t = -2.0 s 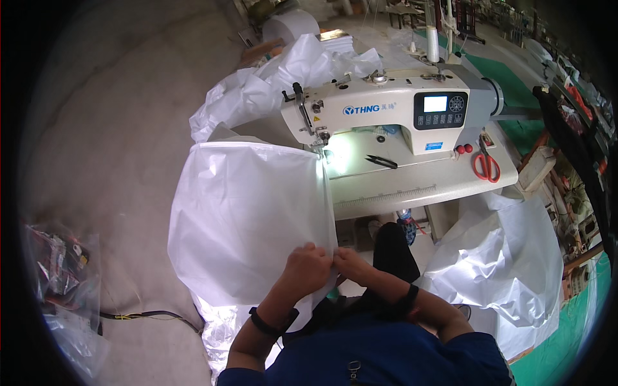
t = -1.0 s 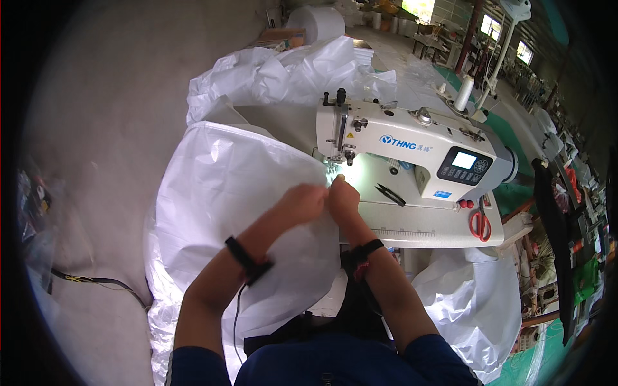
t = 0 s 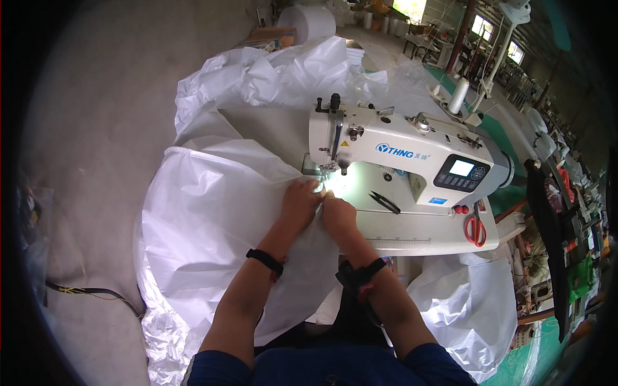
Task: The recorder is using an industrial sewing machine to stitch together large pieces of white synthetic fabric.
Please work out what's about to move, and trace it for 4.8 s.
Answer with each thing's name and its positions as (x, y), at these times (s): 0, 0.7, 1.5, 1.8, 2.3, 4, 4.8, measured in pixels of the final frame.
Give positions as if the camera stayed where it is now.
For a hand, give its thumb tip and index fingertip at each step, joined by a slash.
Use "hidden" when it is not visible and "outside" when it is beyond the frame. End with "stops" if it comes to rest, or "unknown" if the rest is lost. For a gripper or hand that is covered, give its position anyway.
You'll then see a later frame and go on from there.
large white synthetic fabric sheet: (232, 222) (237, 233) (229, 232) (230, 237) (231, 241) (233, 209) (224, 201)
left hand: (318, 200)/(322, 196) (318, 269)/(310, 256) (291, 304)/(283, 285) (292, 296)/(286, 280) (308, 283)/(302, 279) (238, 229)/(221, 207) (254, 250)/(246, 232)
right hand: (326, 203)/(329, 200) (320, 255)/(317, 253) (283, 293)/(276, 287) (304, 286)/(294, 286) (303, 306)/(302, 306) (318, 205)/(320, 205) (289, 256)/(283, 243)

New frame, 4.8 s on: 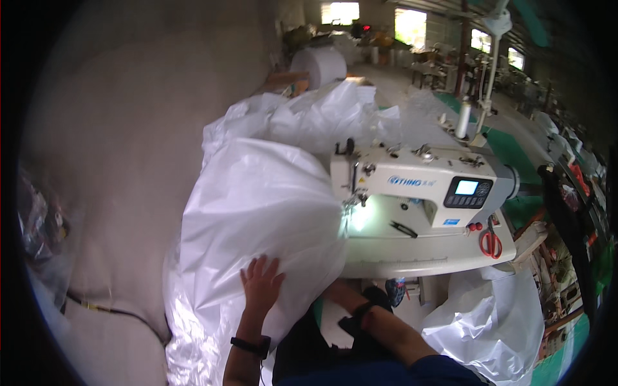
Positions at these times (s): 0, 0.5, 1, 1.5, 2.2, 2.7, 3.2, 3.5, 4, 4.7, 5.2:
large white synthetic fabric sheet: (259, 236) (263, 206) (257, 231) (248, 246) (258, 265) (258, 268) (255, 271) (261, 267) (262, 270) (259, 281) (261, 281)
left hand: (287, 279)/(279, 262) (256, 224)/(263, 221) (241, 249)/(244, 235) (240, 243)/(244, 234) (273, 288)/(272, 282) (280, 333)/(272, 334) (218, 304)/(222, 292) (264, 354)/(272, 349) (281, 345)/(278, 346) (295, 350)/(293, 347) (291, 363)/(288, 357)
right hand: (318, 285)/(313, 273) (275, 264)/(271, 252) (266, 303)/(258, 290) (258, 334)/(252, 334) (320, 383)/(316, 383) (293, 306)/(288, 308) (286, 385)/(285, 385) (290, 344)/(284, 346) (265, 378)/(266, 377) (290, 373)/(297, 369) outside

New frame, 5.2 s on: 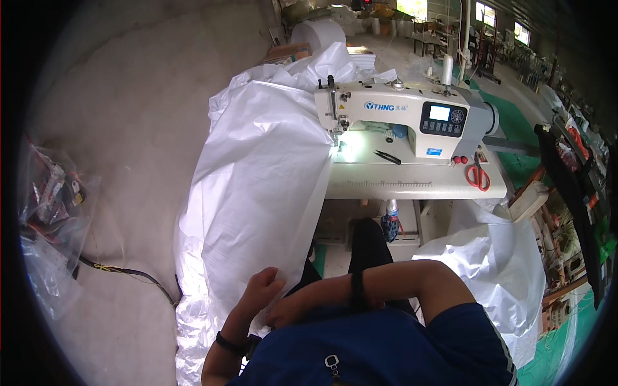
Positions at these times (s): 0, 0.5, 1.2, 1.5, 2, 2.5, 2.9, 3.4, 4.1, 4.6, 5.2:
large white synthetic fabric sheet: (256, 198) (263, 185) (259, 189) (258, 188) (258, 180) (260, 175) (262, 175) (265, 168) (262, 162) stops
left hand: (281, 281)/(280, 278) (296, 288)/(294, 288) (310, 302)/(311, 303) (314, 286)/(314, 292) (322, 251)/(318, 255) (331, 225)/(333, 231) (319, 223)/(316, 211) (269, 185)/(262, 170) (275, 162)/(271, 152) (271, 160)/(265, 146) (225, 166)/(229, 155)
right hand: (280, 327)/(281, 324) (298, 250)/(289, 243) (330, 168)/(334, 165) (332, 171)/(334, 167) (336, 191)/(341, 178) (334, 200)/(342, 180) (334, 203)/(342, 181) (334, 185)/(337, 172) (337, 162)/(339, 162) stops

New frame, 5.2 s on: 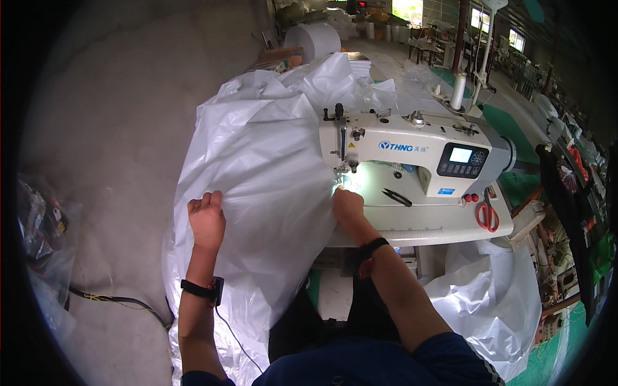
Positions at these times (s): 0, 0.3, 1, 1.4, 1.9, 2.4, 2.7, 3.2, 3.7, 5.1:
large white synthetic fabric sheet: (253, 203) (252, 207) (251, 204) (250, 213) (253, 219) (250, 202) (252, 207) (263, 223) (276, 226) (268, 223)
left hand: (214, 208)/(218, 196) (197, 213)/(201, 203) (258, 316)/(257, 316) (354, 301)/(348, 297) (255, 216)/(244, 211) (252, 197)/(247, 187) (253, 196)/(248, 183) (286, 235)/(277, 218) (296, 235)/(291, 229) (338, 285)/(331, 284)
right hand: (340, 199)/(341, 195) (339, 197)/(341, 195) (332, 225)/(334, 223) (342, 270)/(339, 273) (315, 284)/(310, 284) (257, 323)/(252, 317) (281, 312)/(273, 310) (338, 300)/(327, 299) (340, 277)/(334, 277) (334, 294)/(334, 295)

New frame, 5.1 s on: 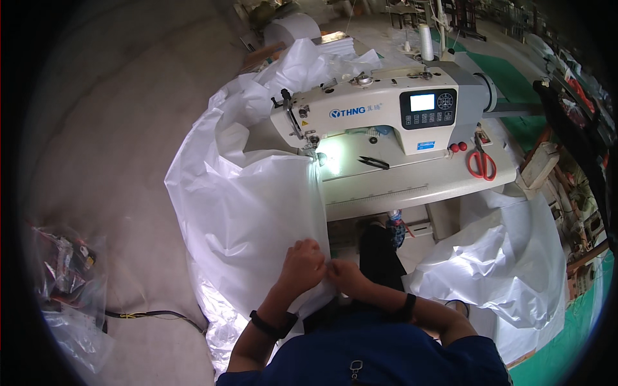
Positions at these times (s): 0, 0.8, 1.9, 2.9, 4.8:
left hand: (325, 260)/(319, 260) (335, 257)/(331, 238) (314, 179)/(320, 169) (314, 176)/(316, 170) (327, 266)/(320, 265)
right hand: (327, 270)/(328, 271) (318, 169)/(327, 167) (325, 176)/(331, 170) (324, 185)/(323, 173) (320, 301)/(308, 287)

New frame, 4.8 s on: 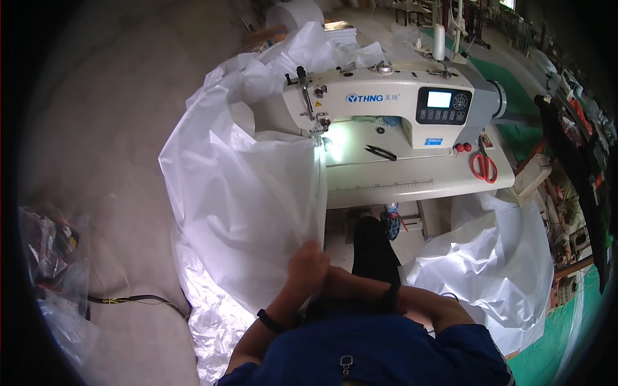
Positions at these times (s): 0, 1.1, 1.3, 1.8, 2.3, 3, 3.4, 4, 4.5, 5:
large white synthetic fabric sheet: (243, 203) (240, 204) (240, 201) (240, 192) (242, 185) (244, 178) (225, 154) (222, 160) (211, 175) (212, 189)
left hand: (328, 252)/(320, 251) (326, 257)/(320, 259) (330, 249)/(326, 249) (312, 213)/(309, 207) (266, 196)/(258, 185) (250, 215)/(244, 203) (227, 188)/(226, 170) (200, 207)/(199, 198) (240, 207)/(230, 190) (232, 229)/(231, 228)
right hand: (316, 288)/(305, 273) (325, 194)/(329, 184) (327, 202)/(329, 182) (324, 177)/(329, 167) (323, 159)/(327, 157) (289, 222)/(289, 220) (258, 194)/(258, 190) (264, 277)/(265, 277) (230, 245)/(233, 251) (255, 271)/(262, 269)

